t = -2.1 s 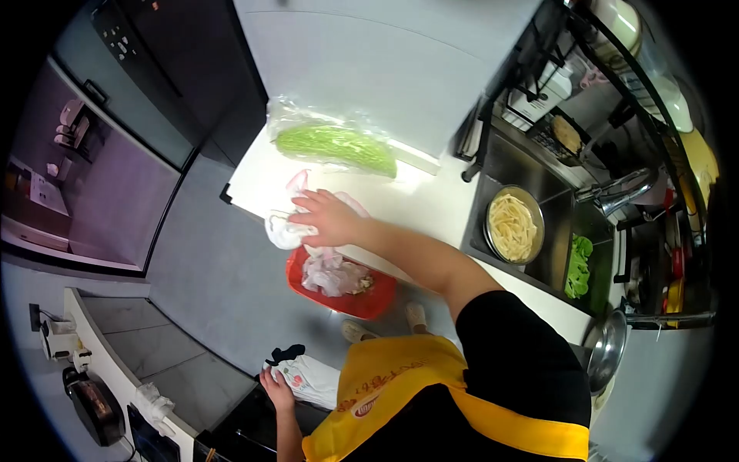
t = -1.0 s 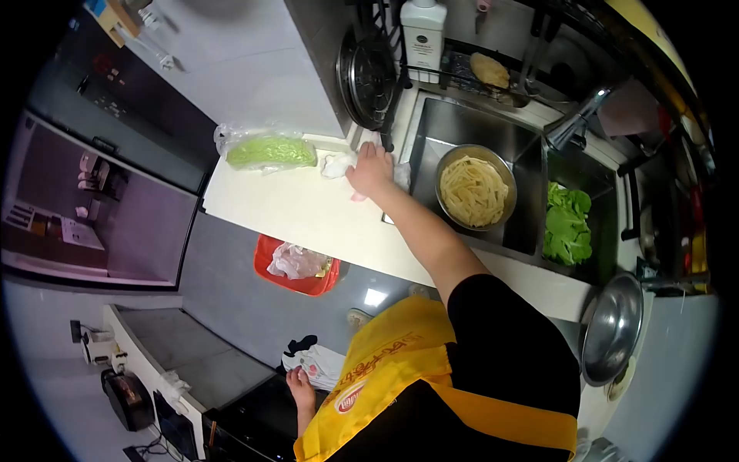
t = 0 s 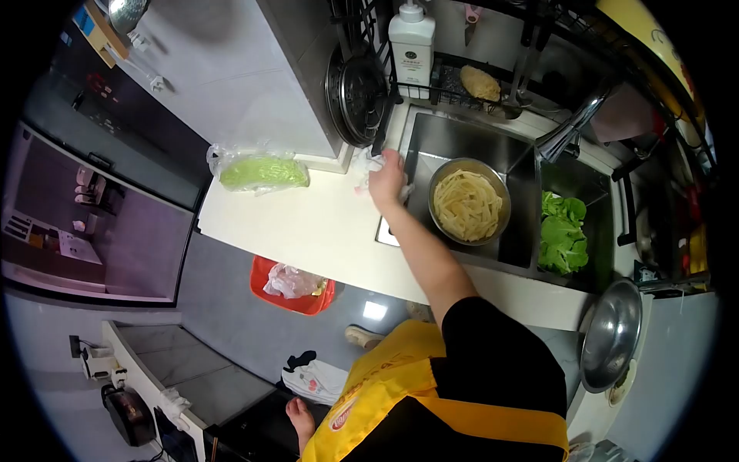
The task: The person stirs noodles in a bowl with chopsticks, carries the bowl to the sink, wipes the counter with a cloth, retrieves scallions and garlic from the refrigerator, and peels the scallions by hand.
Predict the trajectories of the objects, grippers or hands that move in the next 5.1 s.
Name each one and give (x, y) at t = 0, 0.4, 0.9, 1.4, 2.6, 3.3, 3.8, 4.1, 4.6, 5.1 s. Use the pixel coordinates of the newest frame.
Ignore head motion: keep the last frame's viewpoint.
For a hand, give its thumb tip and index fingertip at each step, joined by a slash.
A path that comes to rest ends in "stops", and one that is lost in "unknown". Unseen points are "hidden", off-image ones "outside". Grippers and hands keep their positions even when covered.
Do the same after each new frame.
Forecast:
white and pink cleaning cloth: (374, 172) (350, 205) (441, 272) (490, 284) hidden hidden hidden hidden hidden hidden
left hand: (300, 401)/(298, 399) (291, 369)/(290, 366) (293, 350)/(292, 347) (322, 399)/(324, 400) outside outside outside outside outside outside
right hand: (373, 168)/(385, 153) (358, 184)/(375, 158) (436, 290)/(446, 265) (460, 258)/(474, 246) (214, 282)/(200, 264) (185, 335)/(178, 336) (210, 413)/(205, 422) (211, 428)/(207, 444) (218, 432)/(219, 446) (206, 429)/(207, 441)

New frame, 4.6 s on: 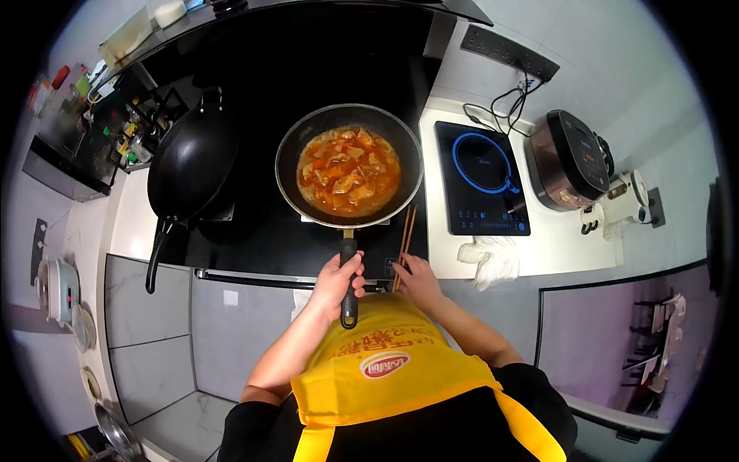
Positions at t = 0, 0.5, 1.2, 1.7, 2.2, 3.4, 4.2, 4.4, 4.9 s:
frying pan with orange stew: (349, 166) (570, 417) stops
pair of wooden chopsticks: (405, 245) (427, 241) stops
left hand: (359, 254)/(361, 256) (331, 268)/(352, 271) (395, 320)/(399, 319) (525, 377)/(525, 375) (592, 366)/(592, 366) (564, 456)/(560, 458) outside outside outside
right hand: (404, 286)/(397, 264) (422, 286)/(417, 264) (472, 420)/(473, 423) outside outside outside outside outside outside

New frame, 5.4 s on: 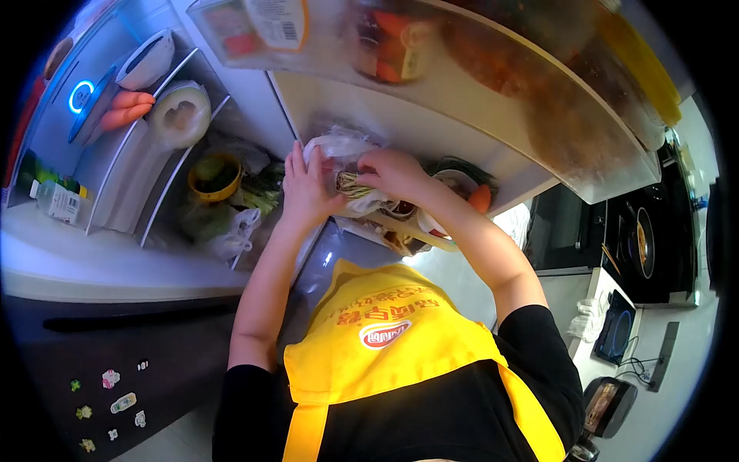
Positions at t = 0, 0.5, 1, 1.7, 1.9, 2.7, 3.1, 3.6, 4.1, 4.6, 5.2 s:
dark refrigerator door with red magnets and shelves: (421, 121) (421, 121) (421, 121) (421, 121) (421, 121) (421, 121) (421, 121) (421, 121) (421, 121) (514, 144) (435, 123)
thin white plastic bag of scallions: (346, 171) (349, 173) (347, 177) (357, 171) (357, 168) (365, 180) (372, 190) (387, 182) (371, 181) stops
bunch of scallions: (356, 182) (356, 182) (353, 190) (360, 177) (360, 176) (373, 159) (343, 168) (595, 284) (598, 317) (606, 268) (610, 259)
left hand: (338, 194)/(315, 145) (337, 201)/(324, 152) (330, 202)/(322, 158) (349, 186)/(343, 172) (354, 183)/(345, 172) (351, 190)/(345, 164) (367, 206)/(362, 174) (394, 173)/(407, 162) (447, 182)/(452, 165) (544, 285)/(549, 275) (463, 206)/(459, 189)
right hand: (363, 189)/(360, 168) (361, 177)/(362, 169) (353, 198)/(354, 185) (360, 180)/(360, 172) (363, 179)/(361, 172) (376, 155)/(373, 144) (350, 174)/(344, 154) (626, 284)/(625, 257) (621, 313)/(616, 303) (615, 259)/(610, 256) (619, 251)/(614, 249)

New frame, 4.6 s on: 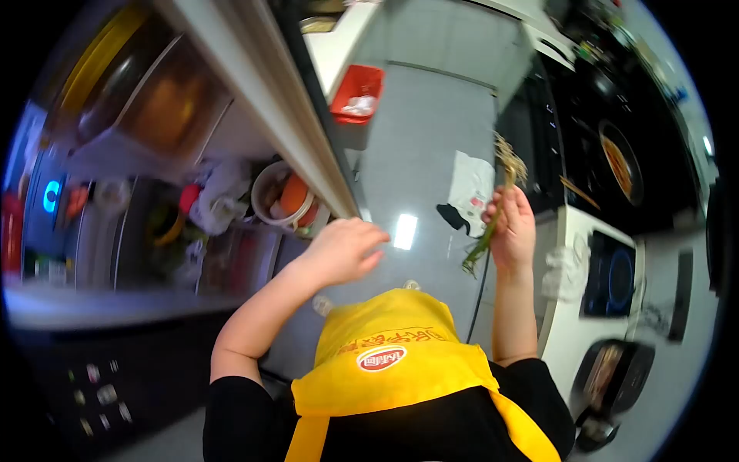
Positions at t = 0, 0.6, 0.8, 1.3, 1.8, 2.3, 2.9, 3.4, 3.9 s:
bunch of scallions: (499, 208) (501, 193) (501, 208) (461, 239) (455, 234) (474, 233) (481, 235) (461, 234) (439, 221)
piece of ginger root: (274, 190) (272, 190) (267, 172) (251, 162) stops
orange carrot piece: (293, 195) (293, 195) (293, 195) (293, 195) (293, 195) (290, 189) (190, 173) (181, 183) (199, 180)
left hand: (378, 255)/(383, 240) (264, 197)/(263, 182) (243, 174)/(245, 161) (232, 165)/(232, 156) (263, 189)/(263, 187) (282, 188)/(284, 176) (199, 182)/(187, 162) (190, 192)/(179, 179) (198, 191)/(189, 178)
right hand: (509, 191)/(500, 188) (513, 177)/(503, 177) (515, 194)/(505, 191) (479, 223)/(470, 215) (472, 215)/(465, 210) (491, 217)/(482, 212) (495, 221)/(485, 217) (476, 216)/(469, 209) (452, 201)/(444, 195)

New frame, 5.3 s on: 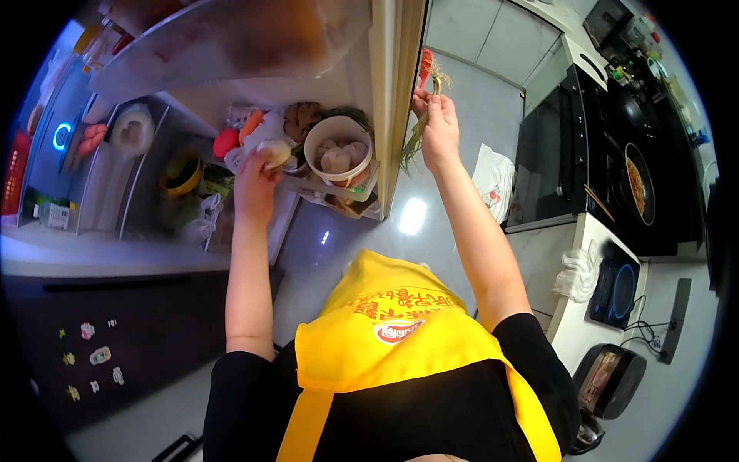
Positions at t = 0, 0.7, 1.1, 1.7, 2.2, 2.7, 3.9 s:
dark refrigerator door with red magnets and shelves: (318, 87) (253, 154) (140, 112) stops
bunch of scallions: (426, 113) (365, 230) (317, 226) (371, 241) (487, 165) (462, 35) outside
white garlic bulb: (274, 154) (324, 301) (280, 305) (299, 286) (467, 192) (454, 58) outside
left hand: (260, 152)/(267, 142) (315, 291)/(316, 286) (279, 301)/(256, 287) (299, 271)/(307, 257) (484, 166)/(488, 169) (467, 40)/(468, 39) outside
right hand: (435, 95)/(424, 94) (371, 208)/(359, 209) (320, 214)/(312, 216) (376, 234)/(369, 227) (514, 166)/(503, 163) (516, 54)/(510, 56) outside

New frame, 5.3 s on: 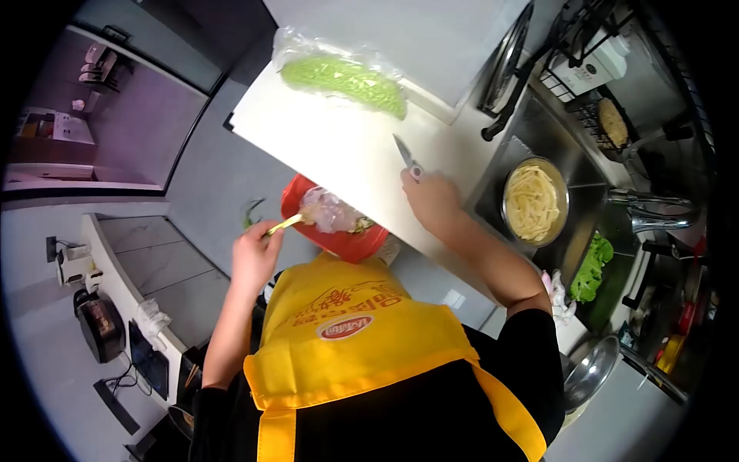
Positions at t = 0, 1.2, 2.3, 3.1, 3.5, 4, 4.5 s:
bunch of scallions: (273, 229) (289, 238) (308, 232) (274, 243) (272, 239) (305, 245) (346, 261)
white garlic bulb: hidden (274, 255) (291, 245) (259, 266) (262, 262) (263, 240) hidden
pink-handled kitchen scissors: (416, 171) (320, 266) (340, 258) (402, 173) (405, 181) stops
left hand: (279, 233)/(276, 227) (289, 238)/(287, 244) (308, 233)/(305, 240) (268, 243)/(275, 245) (272, 243)/(277, 237) (270, 215)/(290, 213) (330, 157)/(325, 127)
right hand: (413, 195)/(411, 183) (315, 290)/(321, 261) (333, 277)/(343, 263) (374, 199)/(385, 184) (274, 248)/(276, 246) (306, 239)/(302, 236) (359, 254)/(350, 244)

